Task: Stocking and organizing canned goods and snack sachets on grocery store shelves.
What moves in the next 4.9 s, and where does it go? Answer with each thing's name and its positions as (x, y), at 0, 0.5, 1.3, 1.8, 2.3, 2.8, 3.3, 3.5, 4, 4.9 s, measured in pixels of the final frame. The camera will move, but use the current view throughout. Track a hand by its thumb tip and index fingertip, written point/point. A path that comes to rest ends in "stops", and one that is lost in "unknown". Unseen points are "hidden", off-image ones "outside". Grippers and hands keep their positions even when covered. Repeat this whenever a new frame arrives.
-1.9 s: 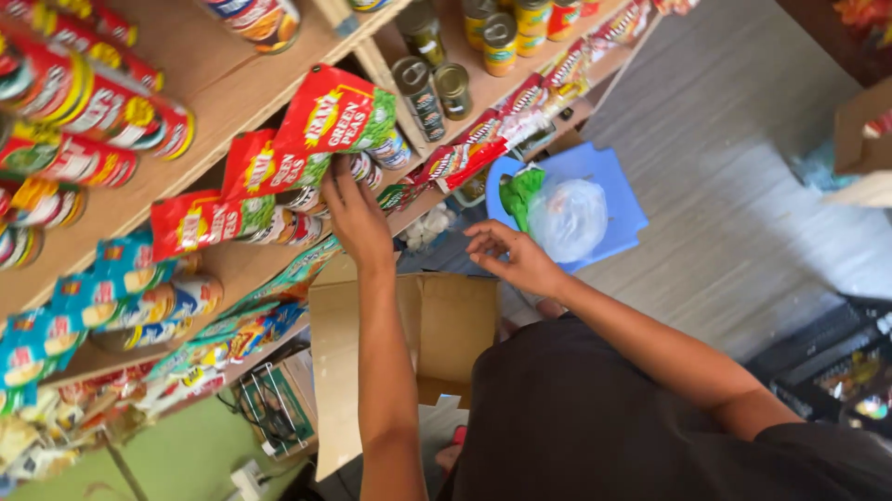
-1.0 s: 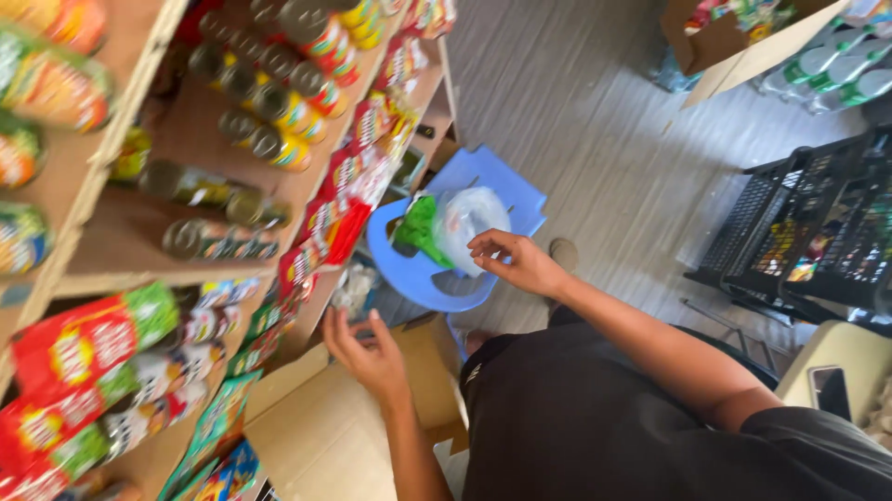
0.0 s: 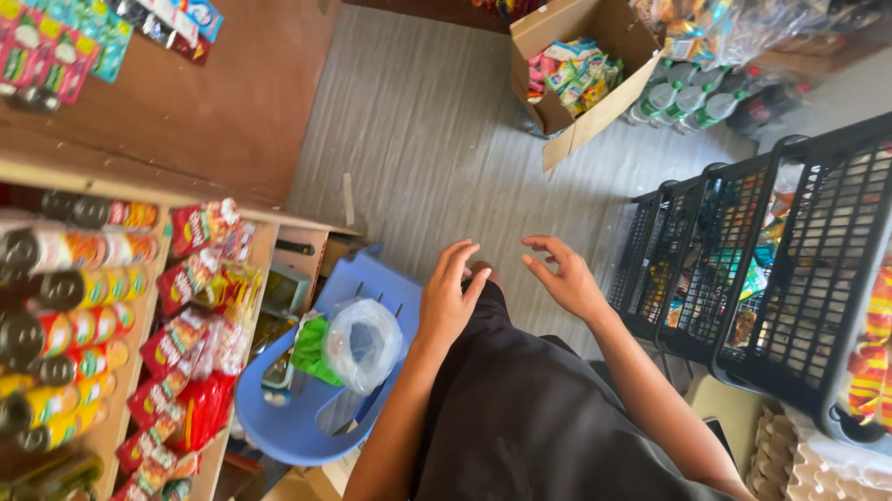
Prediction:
yellow and red sachet: hidden (596, 88) (596, 88) (596, 88) (596, 88) (599, 95) (604, 3) outside outside outside
left hand: (487, 270)/(475, 244) (524, 112)/(518, 94) outside outside outside outside outside outside outside outside
right hand: (526, 259)/(526, 240) (569, 116)/(568, 110) outside (606, 31)/(610, 33) (581, 103)/(585, 97) (568, 111)/(580, 109) (595, 14)/(605, 22) outside outside outside

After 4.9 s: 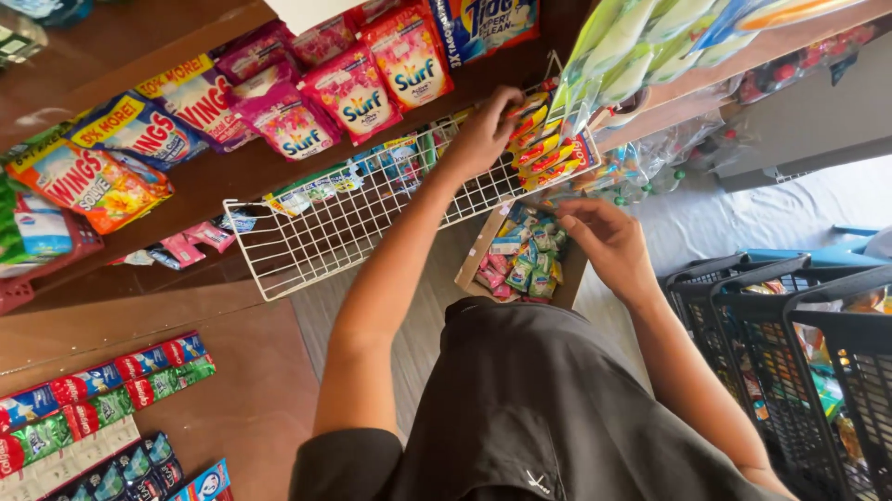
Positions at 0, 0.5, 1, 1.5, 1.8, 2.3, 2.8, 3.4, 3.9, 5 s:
yellow and red sachet: hidden hidden hidden (554, 263) (554, 263) (550, 262) (544, 258) (536, 256) (478, 75) (499, 85)
left hand: (514, 125)/(517, 100) (514, 139)/(528, 93) (500, 146)/(500, 96) (524, 251)/(522, 254) (530, 313)/(519, 299) (545, 338)/(534, 324) (535, 331)/(524, 318) (527, 269)/(511, 244) (481, 90)/(467, 85) (488, 112)/(493, 75)
right hand: (567, 220)/(564, 209) (573, 236)/(567, 225) (591, 250)/(586, 238) (591, 272)/(587, 264) (565, 302)/(562, 293) (550, 293)/(553, 278) (559, 273)/(559, 272) (563, 266)/(569, 241) (591, 257)/(599, 233) (568, 261)/(570, 237)

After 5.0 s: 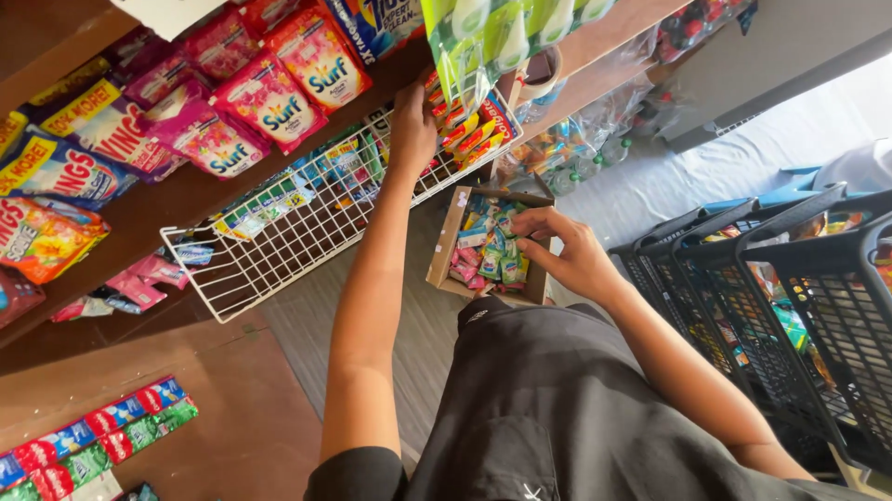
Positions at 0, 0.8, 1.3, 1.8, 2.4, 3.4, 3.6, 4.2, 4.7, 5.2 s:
green sachet: (513, 270) (513, 270) (513, 270) (513, 270) (513, 270) (512, 277) (513, 278) (510, 288) (530, 303) (534, 299)
left hand: (427, 113)/(425, 76) (417, 88)/(416, 86) (424, 98)/(463, 95) (428, 220)/(447, 243) (474, 349)/(478, 348) (498, 351)/(497, 350) (499, 348)/(498, 347) (505, 339)/(500, 337) (533, 315)/(509, 300) (534, 311)/(524, 307)
right hand: (521, 245)/(520, 221) (533, 254)/(530, 229) (535, 258)/(530, 236) (566, 252)/(560, 242) (543, 269)/(531, 266) (513, 285)/(512, 262) (513, 280)/(515, 263) (513, 293)/(521, 287) (534, 303)/(535, 302) (540, 277)/(540, 281)

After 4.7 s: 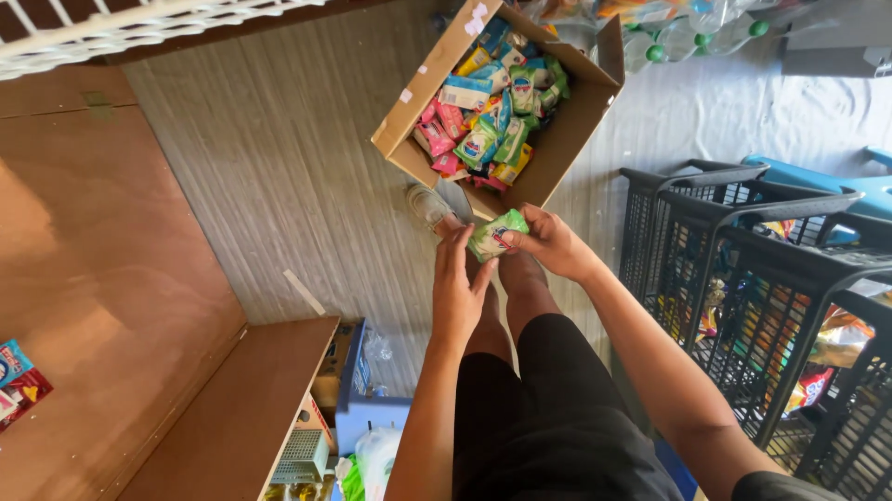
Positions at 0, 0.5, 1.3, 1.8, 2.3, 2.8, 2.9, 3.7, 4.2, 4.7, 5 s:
green sachet: (498, 235) (508, 233) (468, 197) outside outside outside outside outside stops
left hand: (495, 260)/(468, 224) (500, 256)/(488, 240) (476, 208)/(421, 164) outside outside outside outside outside (398, 165)/(366, 111) (431, 236)/(420, 216) (415, 246)/(405, 230)
right hand: (505, 236)/(507, 232) (533, 202)/(530, 207) (623, 258)/(646, 187) (613, 205)/(634, 168) (605, 201)/(621, 170) (586, 198)/(596, 172) (578, 196)/(584, 172) (531, 185)/(524, 157) (507, 151)/(501, 137) (482, 125)/(494, 105) (489, 121)/(498, 112)

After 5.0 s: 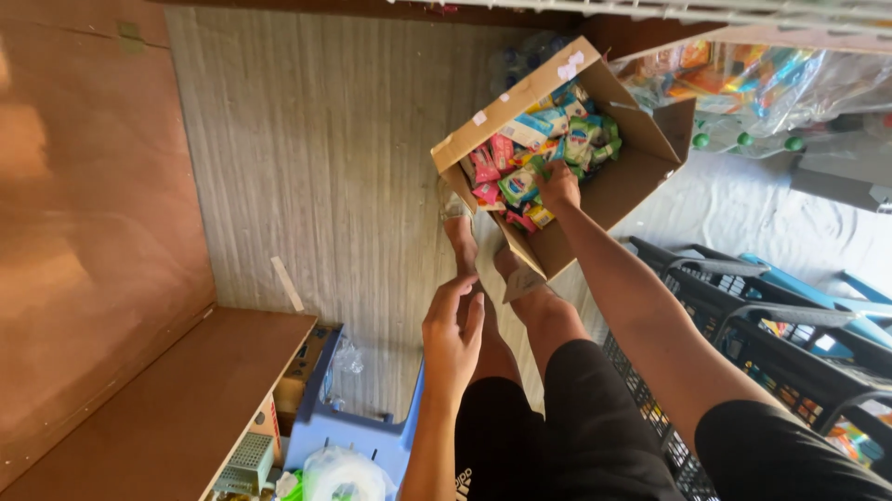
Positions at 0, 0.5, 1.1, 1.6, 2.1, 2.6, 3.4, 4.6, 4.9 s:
green sachet: (520, 185) (522, 175) (620, 420) outside hidden outside outside stops
left hand: (479, 296)/(473, 277) (485, 295)/(480, 278) (573, 379)/(559, 338) outside/(744, 457) unknown
right hand: (535, 175)/(545, 168) (534, 184)/(539, 182) (635, 374)/(618, 339) (828, 440)/(811, 433) outside/(873, 329) (778, 345)/(764, 292) (684, 303)/(648, 284) (496, 202)/(506, 182) (492, 198)/(506, 170)

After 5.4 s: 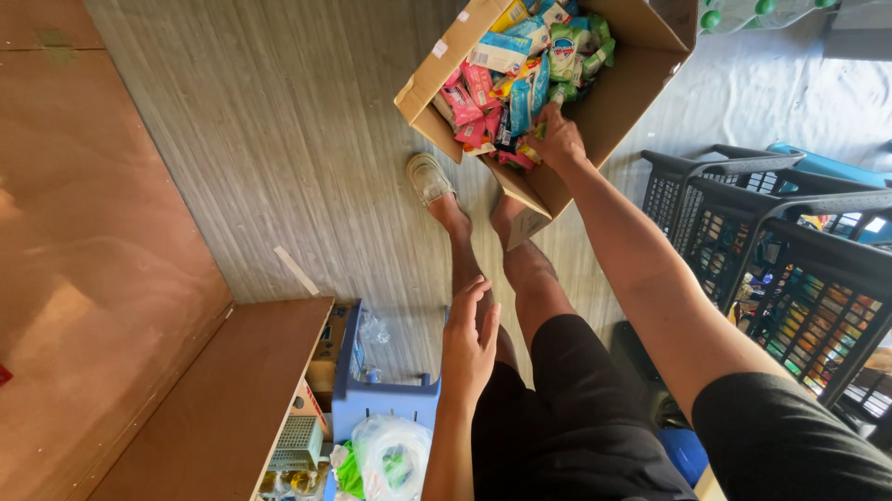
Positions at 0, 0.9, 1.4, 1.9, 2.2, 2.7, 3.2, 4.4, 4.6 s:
green sachet: (555, 103) (598, 386) outside hidden outside outside hidden hidden hidden
left hand: (495, 305)/(486, 283) (588, 409)/(584, 375) outside unknown
right hand: (525, 139)/(544, 117) (636, 402)/(624, 368) outside unknown

